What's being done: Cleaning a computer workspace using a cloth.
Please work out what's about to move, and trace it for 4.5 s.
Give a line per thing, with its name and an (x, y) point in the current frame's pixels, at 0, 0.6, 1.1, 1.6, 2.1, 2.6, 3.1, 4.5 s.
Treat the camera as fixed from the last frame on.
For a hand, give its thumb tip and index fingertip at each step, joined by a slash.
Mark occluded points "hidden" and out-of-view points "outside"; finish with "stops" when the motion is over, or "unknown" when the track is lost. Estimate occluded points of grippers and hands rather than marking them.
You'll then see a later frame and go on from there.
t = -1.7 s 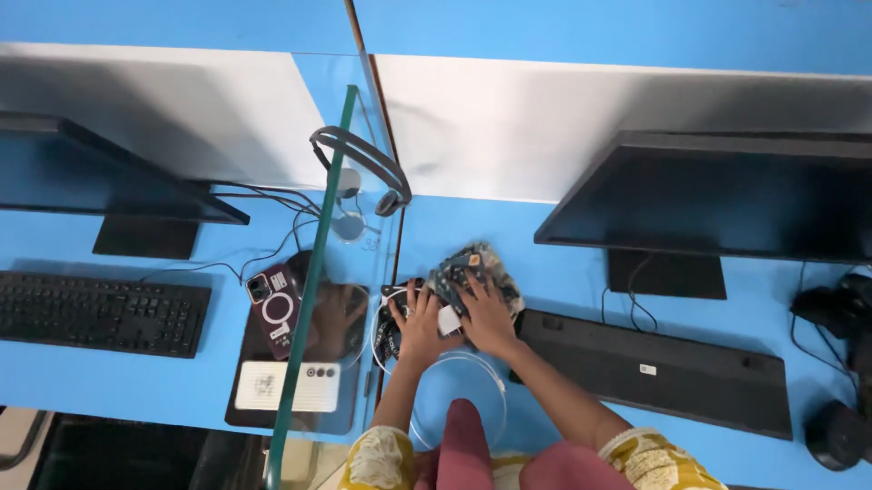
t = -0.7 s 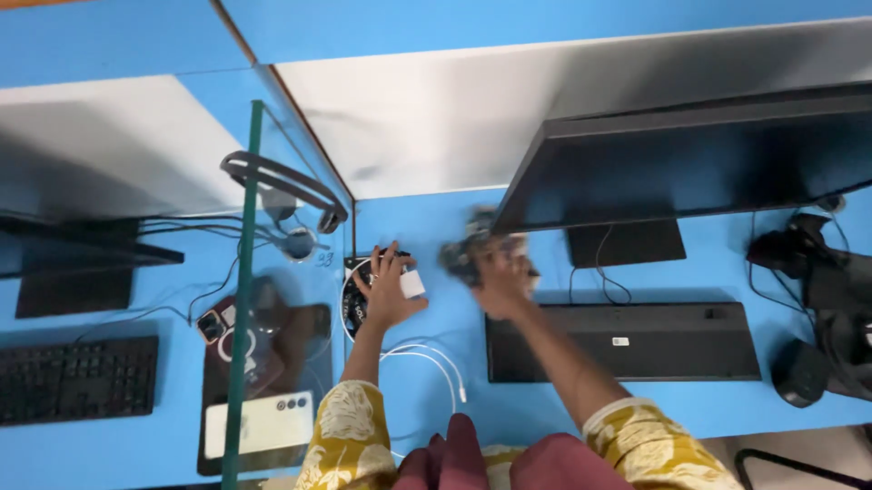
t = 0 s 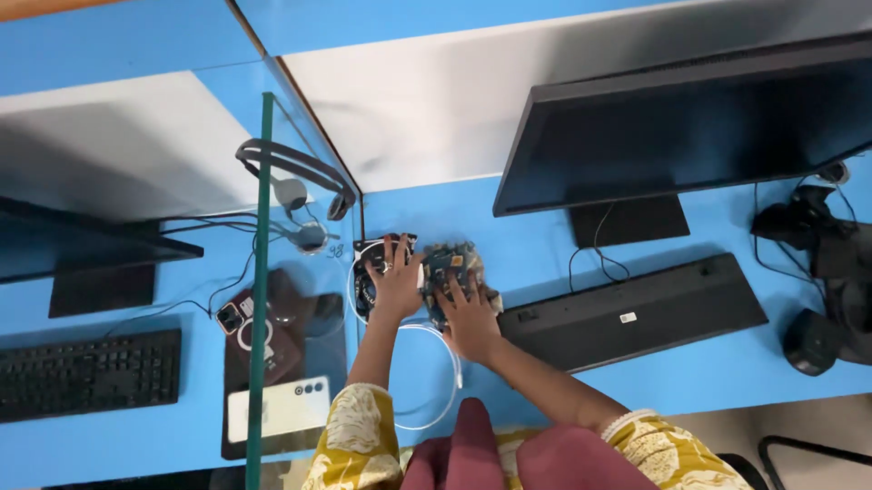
dark blue patterned cloth: (455, 276) (534, 236) (494, 242) (516, 296) (766, 293) (764, 363) (748, 395) (682, 293)
black keyboard: (628, 316) (628, 316) (628, 316) (628, 316) (626, 317) (637, 320) (838, 329) (600, 295)
white charger and cable with black lanyard bundle: (381, 275) (383, 271) (386, 263) (368, 247) stops
left hand: (414, 289)/(421, 258) (426, 291)/(411, 257) (422, 285)/(415, 245) (460, 285)/(430, 254) (636, 334)/(624, 282) (654, 350)/(658, 275) (752, 366)/(760, 263) (446, 354)/(473, 324)
right hand: (446, 331)/(436, 289) (508, 262)/(527, 221) (477, 280)/(474, 243) (533, 300)/(517, 277) (809, 308)/(790, 291) (806, 366)/(776, 350) (747, 359)/(712, 349) (663, 300)/(671, 271)

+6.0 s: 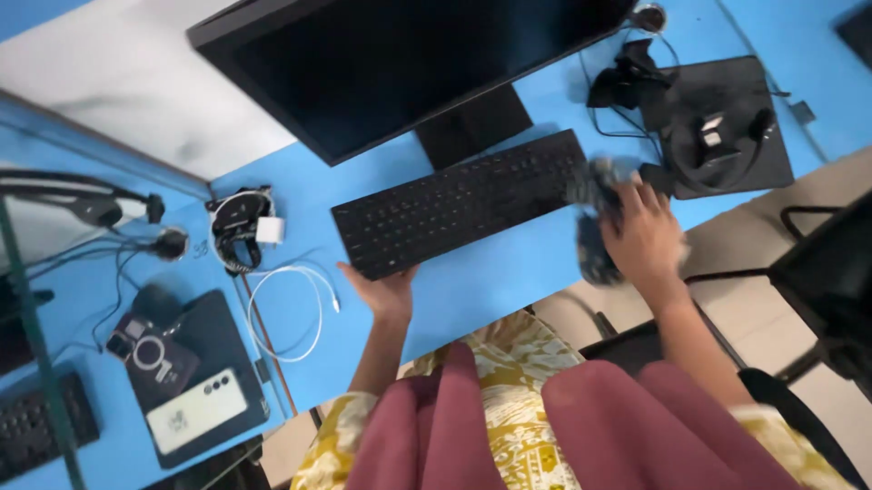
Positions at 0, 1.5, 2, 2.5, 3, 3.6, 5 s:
dark blue patterned cloth: (604, 218) (467, 225) (411, 273) (480, 244) (532, 232) (540, 203) (527, 189)
black keyboard: (463, 204) (478, 213) (474, 214) (469, 223) (469, 222) (487, 211) (501, 202)
left hand: (340, 266)/(365, 234) (417, 295)/(351, 245) (407, 295)/(354, 243) (410, 294)/(350, 247) (411, 294)/(351, 247) (422, 288)/(361, 239) (446, 274)/(365, 238)
right hand: (605, 216)/(613, 187) (433, 235)/(426, 211) (393, 278)/(386, 262) (471, 242)/(481, 223) (540, 214)/(548, 195) (545, 196)/(548, 175) (484, 193)/(476, 185)

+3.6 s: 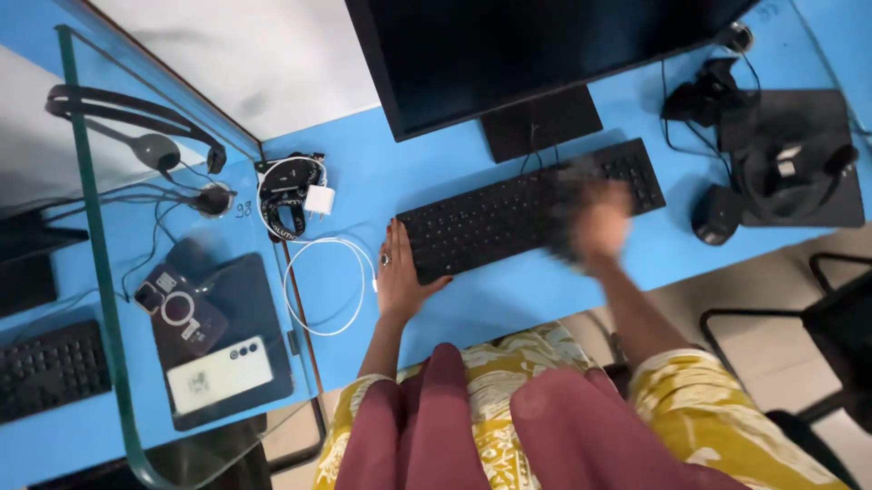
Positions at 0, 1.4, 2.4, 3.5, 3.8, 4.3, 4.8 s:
dark blue patterned cloth: (579, 211) (572, 195) (670, 160) (602, 189) (486, 218) (565, 199) (589, 219)
black keyboard: (529, 211) (545, 199) (552, 199) (543, 195) (547, 194) stops
left hand: (449, 280)/(396, 221) (476, 269)/(401, 221) (480, 266)/(407, 219) (471, 257)/(404, 241) (466, 261)/(405, 244) (477, 261)/(411, 245) (485, 246)/(423, 230)
right hand: (585, 205)/(592, 184) (527, 192)/(521, 183) (669, 149)/(659, 139) (630, 231)/(597, 214) (467, 260)/(440, 255) (574, 235)/(548, 224) (556, 254)/(534, 244)

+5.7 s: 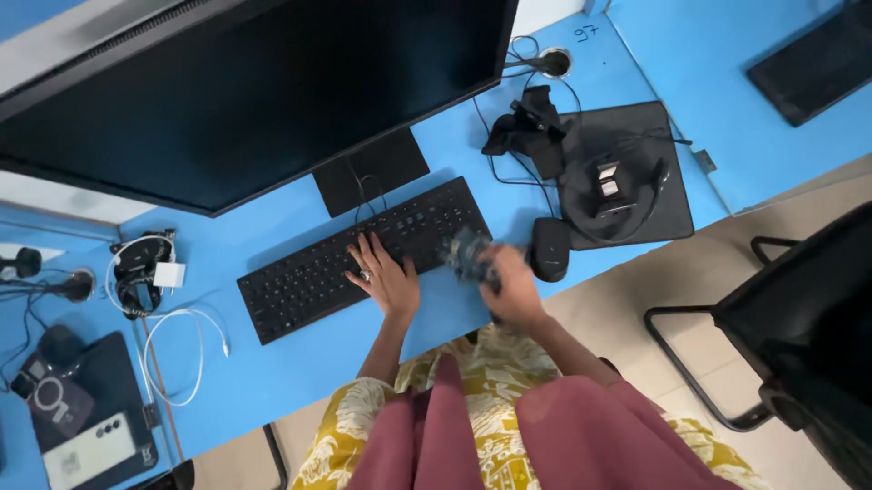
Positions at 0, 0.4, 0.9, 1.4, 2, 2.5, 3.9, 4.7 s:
dark blue patterned cloth: (473, 259) (515, 208) (515, 236) (439, 265) (387, 278) (362, 275) (332, 289) (551, 282)
black mount with strap: (529, 131) (542, 124) (509, 163) (452, 215) (349, 250) (188, 276) (265, 197) (265, 197)
left hand: (408, 257)/(371, 234) (440, 243)/(427, 223) (445, 230)/(430, 198) (423, 202)/(462, 200) (331, 266)/(332, 255) (156, 292)/(167, 266) (205, 217)/(236, 202) (467, 209)/(469, 204)
right hand: (484, 285)/(483, 256) (529, 171)/(548, 147) (540, 214)/(513, 177) (466, 283)/(447, 264) (411, 284)/(396, 227) (356, 267)/(358, 236) (337, 293)/(348, 261) (601, 245)/(609, 241)

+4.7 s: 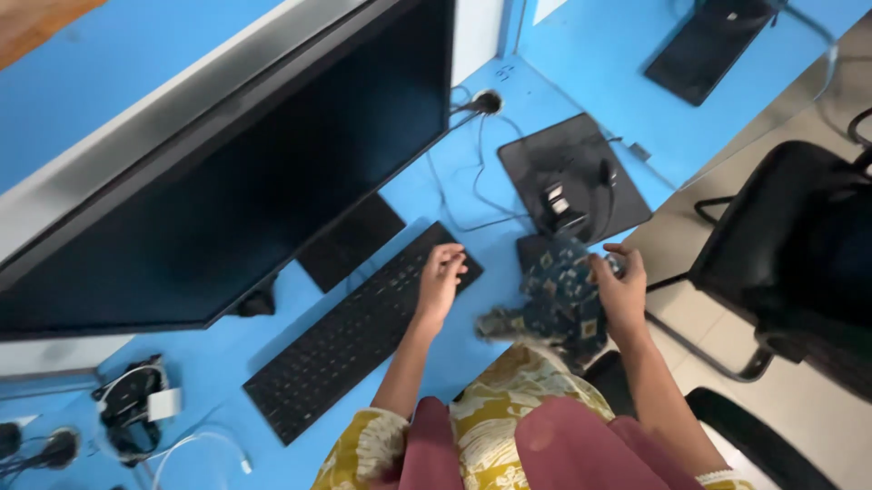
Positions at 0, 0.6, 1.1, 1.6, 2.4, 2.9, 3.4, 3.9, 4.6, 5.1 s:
dark blue patterned cloth: (561, 302) (607, 251) (566, 100) (598, 111) (633, 111) (566, 137) (571, 144) (566, 174) (556, 140) (598, 139)
black headset: (572, 201) (574, 186) (534, 143) (501, 147) (516, 164) (518, 169) (509, 165) (530, 152) (509, 124) (520, 148)
left hand: (460, 256)/(460, 250) (525, 182)/(540, 184) (535, 113)/(526, 124) (465, 103)/(468, 147) (490, 124)/(466, 168) (518, 115)/(508, 156) (474, 128)/(498, 154) (553, 163)/(545, 154) (497, 122)/(511, 119) (505, 114)/(521, 113)
right hand: (596, 255)/(601, 249) (589, 222)/(584, 206) (578, 153)/(567, 82) (619, 94)/(617, 72) (680, 43)/(635, 51) (573, 150)/(576, 112) (577, 143)/(570, 115) (581, 102)/(563, 125) (575, 170)/(576, 134) (610, 130)/(610, 86)

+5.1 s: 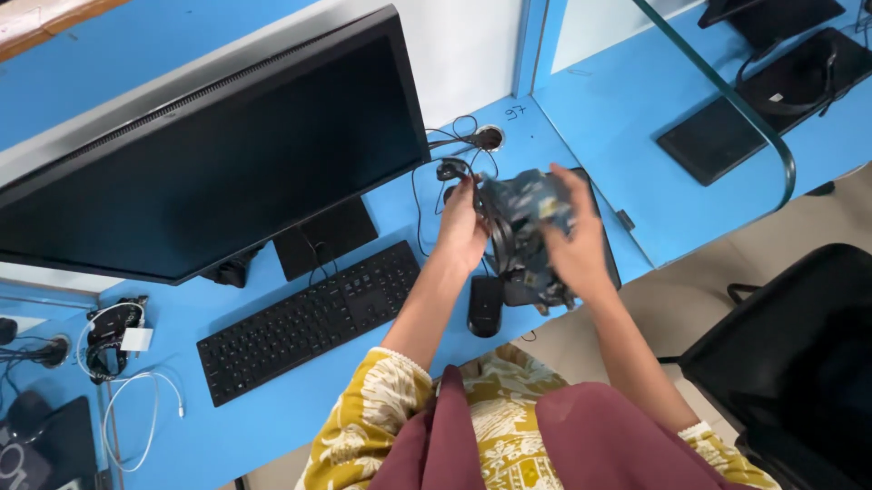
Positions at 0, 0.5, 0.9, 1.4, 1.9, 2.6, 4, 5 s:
dark blue patterned cloth: (534, 229) (500, 255) (581, 223) (561, 259) (546, 235) (572, 236) (560, 229) (560, 229)
black headset: (481, 211) (473, 205) (496, 187) (501, 221) (491, 231) (501, 226) (498, 229) outside
left hand: (467, 178)/(483, 180) (463, 183)/(469, 189) (449, 177)/(450, 185) (455, 202)/(459, 217) (431, 192)/(471, 199) (439, 210)/(443, 229) (424, 223)/(453, 212) outside
right hand: (549, 223)/(555, 181) (523, 269)/(517, 227) (624, 191)/(605, 184) (576, 207)/(564, 214) (569, 176)/(552, 175) (571, 189)/(569, 164) (582, 217)/(552, 213) outside

